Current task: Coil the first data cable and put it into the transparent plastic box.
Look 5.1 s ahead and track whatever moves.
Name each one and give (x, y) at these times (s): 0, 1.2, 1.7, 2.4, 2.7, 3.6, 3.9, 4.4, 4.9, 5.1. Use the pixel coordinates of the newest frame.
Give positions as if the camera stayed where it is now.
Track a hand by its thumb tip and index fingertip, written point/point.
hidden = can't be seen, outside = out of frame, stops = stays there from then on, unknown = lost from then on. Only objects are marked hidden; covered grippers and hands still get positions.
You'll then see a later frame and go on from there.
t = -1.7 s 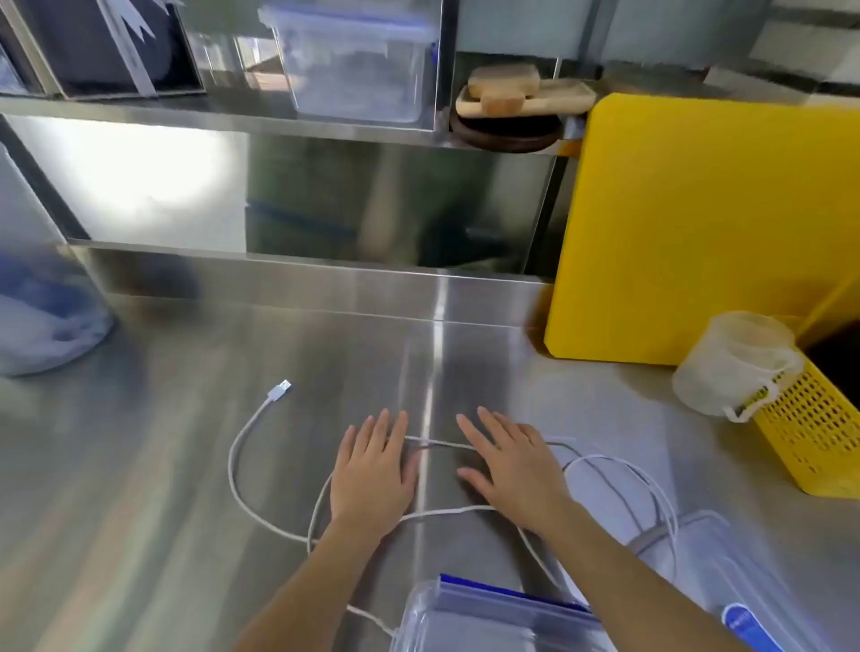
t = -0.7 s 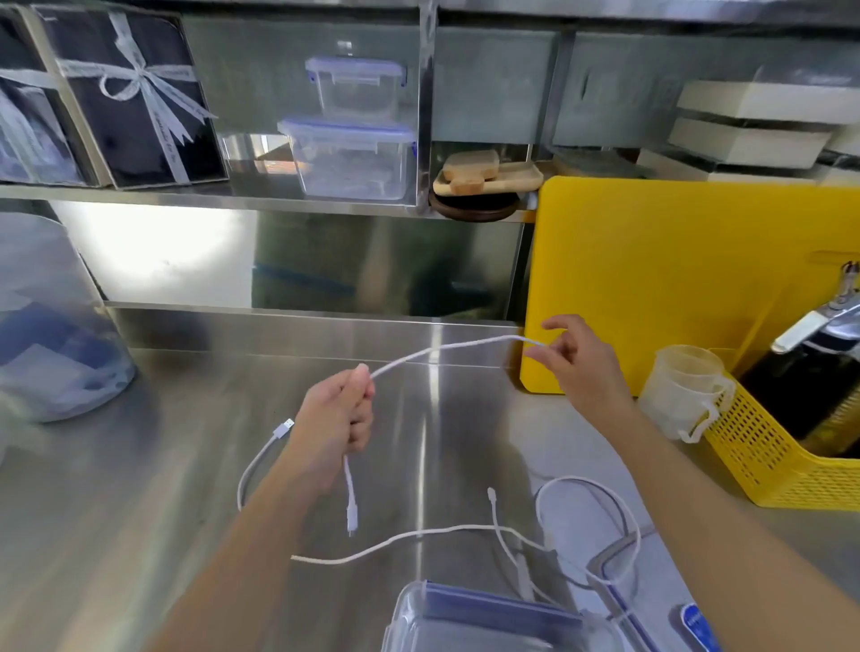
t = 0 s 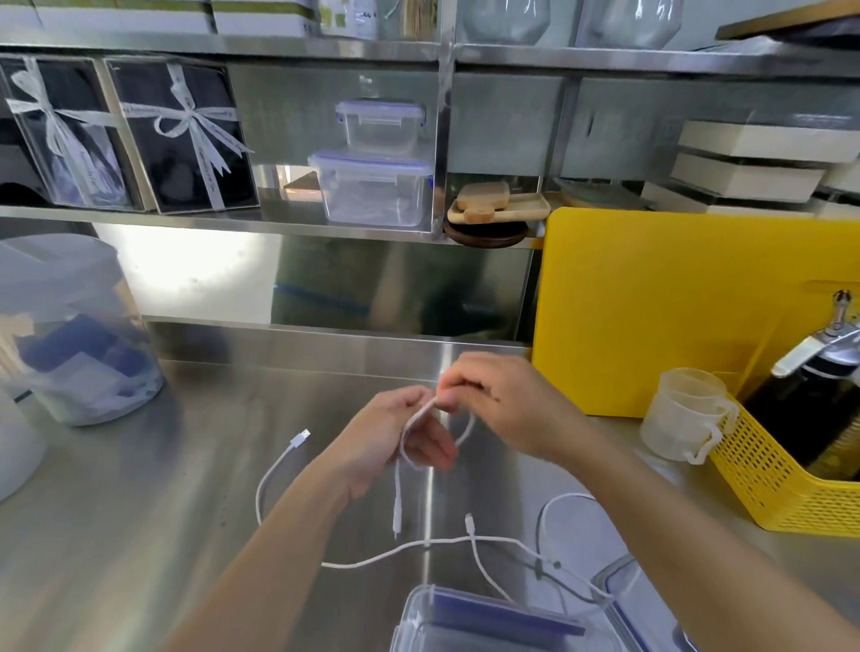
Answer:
thin white data cable: (443, 423) (416, 470) (443, 450) (450, 431) (434, 478) (458, 467) (461, 465) (468, 470) (465, 454) (472, 461)
left hand: (430, 402)/(453, 416) (424, 388)/(428, 415) (428, 399)/(425, 446) (447, 406)/(444, 450) (471, 425)/(445, 479) (433, 407)/(433, 448) (446, 411)/(453, 452) (445, 413)/(453, 449) (436, 397)/(441, 432) (431, 400)/(437, 433)
right hand: (436, 388)/(430, 399) (437, 454)/(443, 459) (488, 378)/(490, 385) (425, 482)/(410, 473) (434, 459)/(434, 420) (517, 444)/(511, 442) (478, 416)/(482, 421) (451, 454)/(458, 445) (460, 474)/(457, 459) (501, 465)/(504, 482)

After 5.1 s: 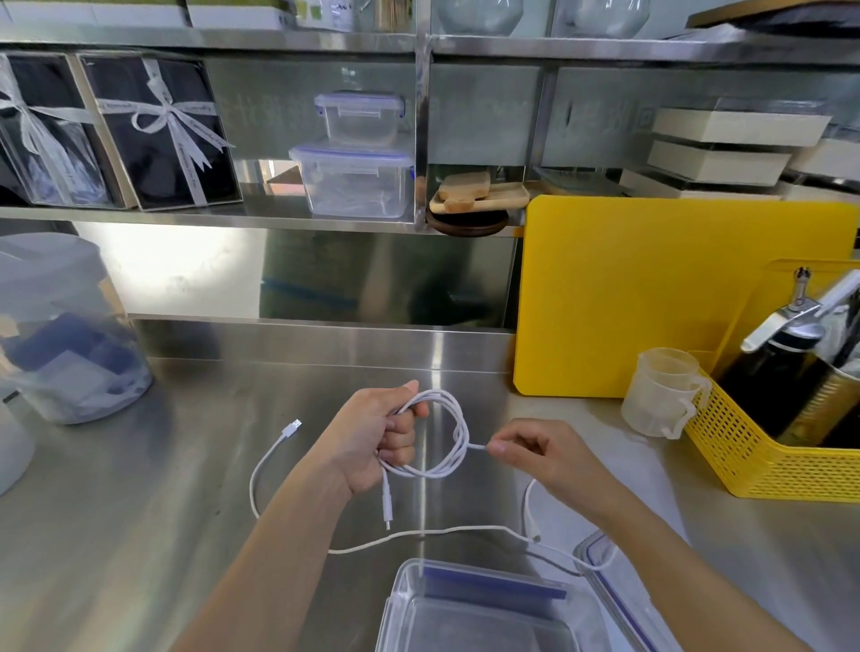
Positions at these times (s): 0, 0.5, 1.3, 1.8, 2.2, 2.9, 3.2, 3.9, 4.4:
thin white data cable: (454, 437) (466, 457) (453, 494) (469, 500) (447, 456) (452, 506) (468, 513) (472, 533) outside
left hand: (413, 382)/(419, 411) (431, 396)/(439, 428) (435, 464)/(427, 478) (452, 473)/(431, 457) (430, 447)/(392, 433) (424, 492)/(442, 502) (426, 504)/(450, 501) (448, 492)/(468, 498) (464, 589)/(469, 596)
right hand: (481, 440)/(484, 455) (484, 437)/(468, 447) (470, 433)/(460, 435) (472, 440)/(464, 439) (459, 457)/(447, 454) (463, 494)/(462, 450) (472, 490)/(473, 490) (462, 484)/(482, 489) (478, 591)/(485, 579)

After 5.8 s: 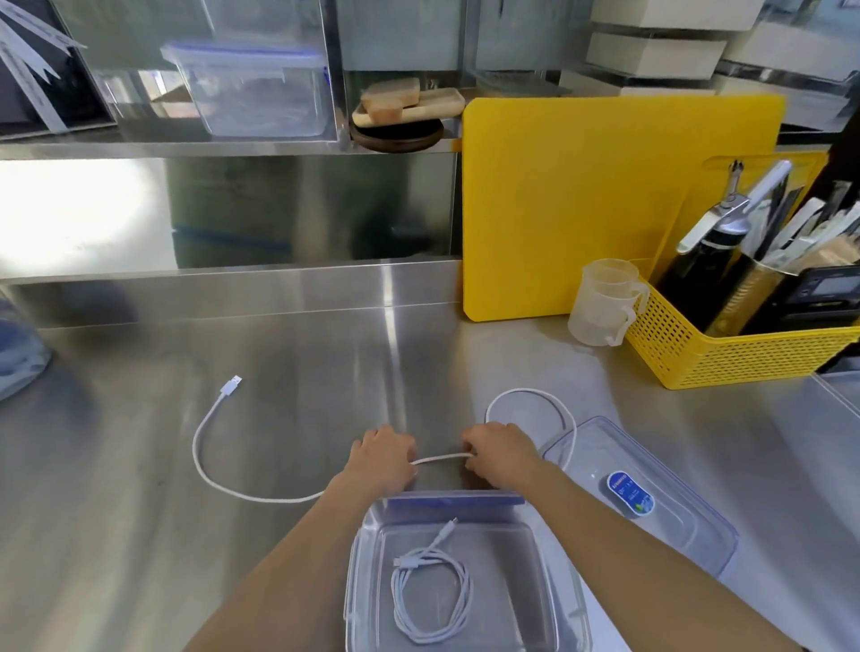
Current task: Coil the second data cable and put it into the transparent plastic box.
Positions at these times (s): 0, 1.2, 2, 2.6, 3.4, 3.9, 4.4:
white data cable with large USB plug: (441, 457) (445, 320) (533, 359) (412, 364) (392, 364) (355, 377) (404, 406)
left hand: (410, 462)/(410, 457) (408, 341)/(409, 374) (384, 345)/(396, 376) (336, 311)/(349, 341) (353, 324)/(362, 366) (328, 312)/(361, 336) (401, 349)/(406, 388)
right hand: (470, 453)/(470, 448) (456, 312)/(452, 318) (393, 378)/(387, 380) (464, 383)/(445, 375) (461, 330)/(467, 342) (424, 412)/(414, 418) (404, 362)/(425, 359)

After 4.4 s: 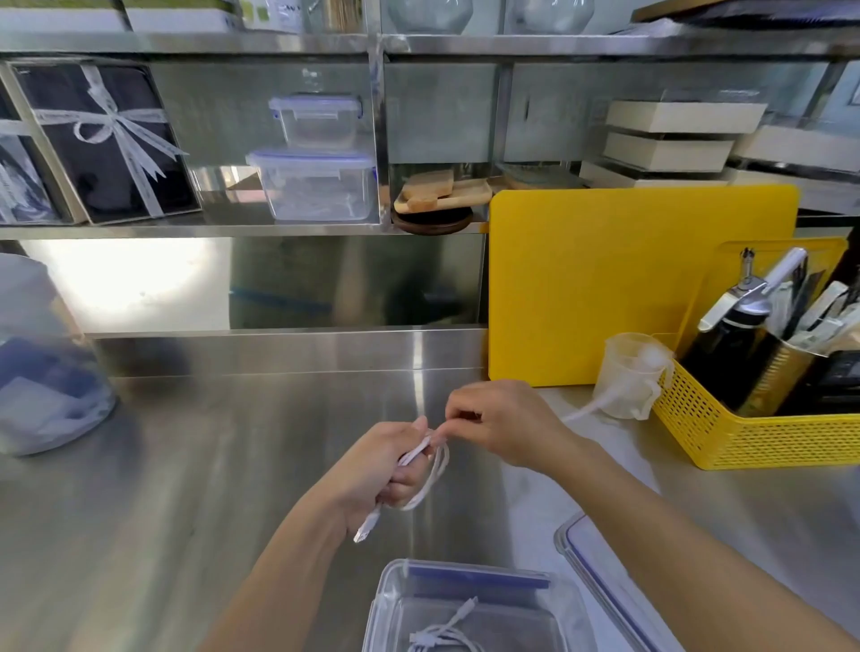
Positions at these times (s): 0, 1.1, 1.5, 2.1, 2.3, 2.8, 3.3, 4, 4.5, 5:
white data cable with large USB plug: (425, 470) (445, 463) (449, 478) (462, 457) (457, 455) (458, 464) (448, 454) (450, 476) (444, 482) (452, 473)
left hand: (425, 415)/(428, 453) (411, 381)/(448, 434) (443, 445)/(450, 461) (431, 414)/(444, 428) (433, 413)/(449, 424) (439, 424)/(459, 439) (422, 411)/(440, 430) (441, 426)/(461, 446) (420, 468)/(419, 494) (451, 455)/(420, 456)
right hand: (427, 429)/(447, 426) (448, 426)/(448, 448) (446, 436)/(445, 449) (486, 411)/(491, 430) (475, 401)/(468, 404) (447, 468)/(443, 423) (450, 455)/(450, 459) (456, 428)/(448, 448) (455, 437)/(451, 443) (456, 428)/(449, 445)

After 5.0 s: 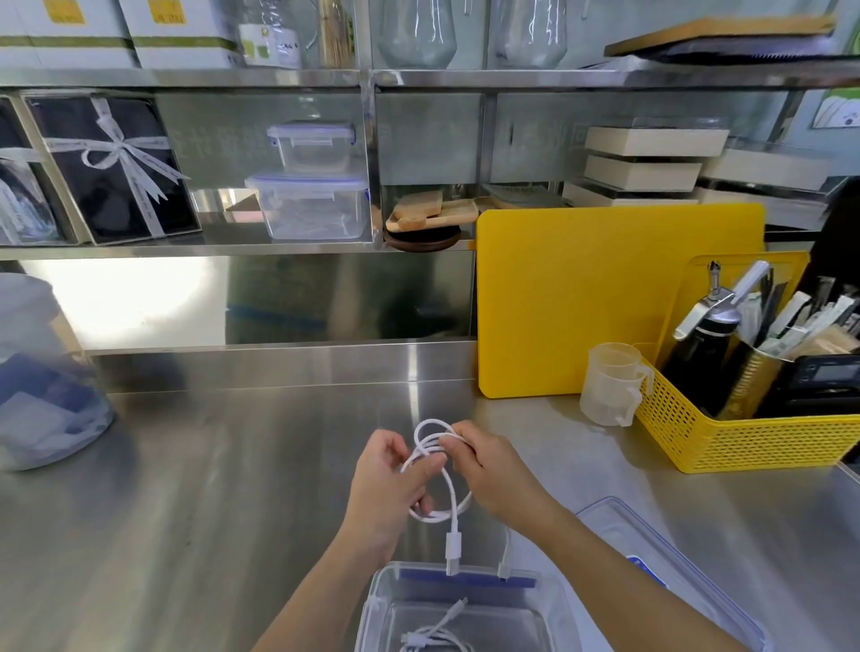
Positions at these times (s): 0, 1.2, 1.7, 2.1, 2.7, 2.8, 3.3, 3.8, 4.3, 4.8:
white data cable with large USB plug: (439, 473) (438, 464) (453, 451) (438, 475) (421, 514) (419, 519) (423, 499) (432, 526) (429, 524) (437, 531)
left hand: (438, 457)/(408, 458) (431, 479)/(442, 464) (451, 490)/(465, 479) (370, 467)/(376, 466) (412, 459)/(444, 510) (404, 459)/(420, 494) (389, 451)/(412, 479) (422, 460)/(433, 501) (423, 459)/(430, 496) (437, 456)/(442, 495)
right hand: (442, 431)/(436, 448) (452, 423)/(443, 442) (472, 423)/(462, 441) (453, 434)/(437, 450) (426, 510)/(430, 501) (432, 513)/(429, 510) (414, 483)/(449, 427) (446, 526)/(434, 520) (436, 500)/(440, 495) (455, 485)/(456, 495)

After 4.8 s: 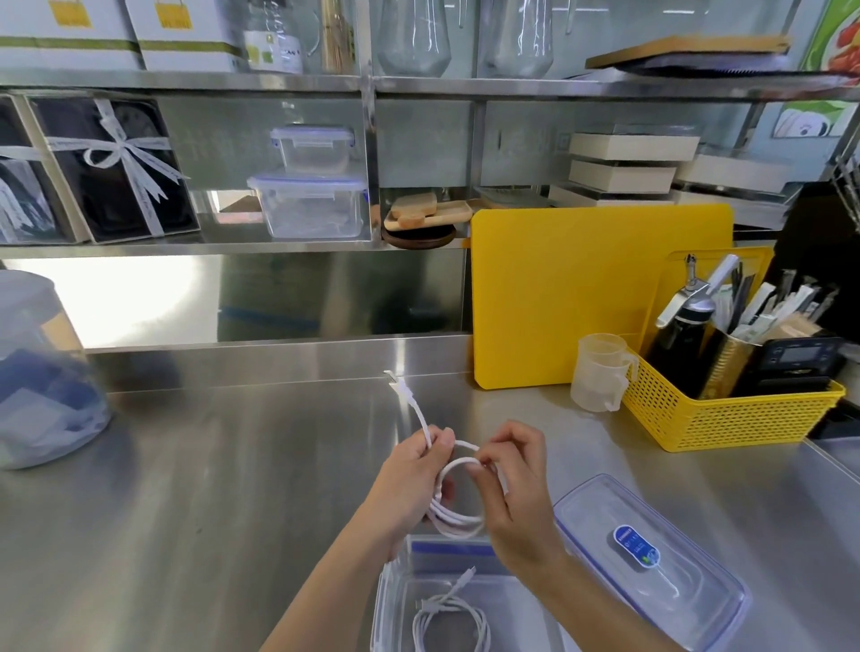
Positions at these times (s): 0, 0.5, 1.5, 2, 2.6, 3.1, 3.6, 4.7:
white data cable with large USB plug: (454, 492) (463, 508) (466, 535) (460, 544) (464, 528) (456, 543) (468, 554) (478, 536)
left hand: (451, 426)/(457, 461) (460, 446)/(474, 471) (445, 486)/(462, 493) (460, 501)/(466, 518) (456, 503)/(485, 494) (457, 507)/(474, 512) (478, 522)/(483, 507) (470, 496)/(461, 489)
right hand: (469, 449)/(471, 459) (481, 431)/(486, 450) (466, 466)/(478, 476) (462, 474)/(474, 483) (475, 462)/(482, 469) (464, 477)/(473, 482) (478, 479)/(487, 489) (476, 511)/(481, 496)

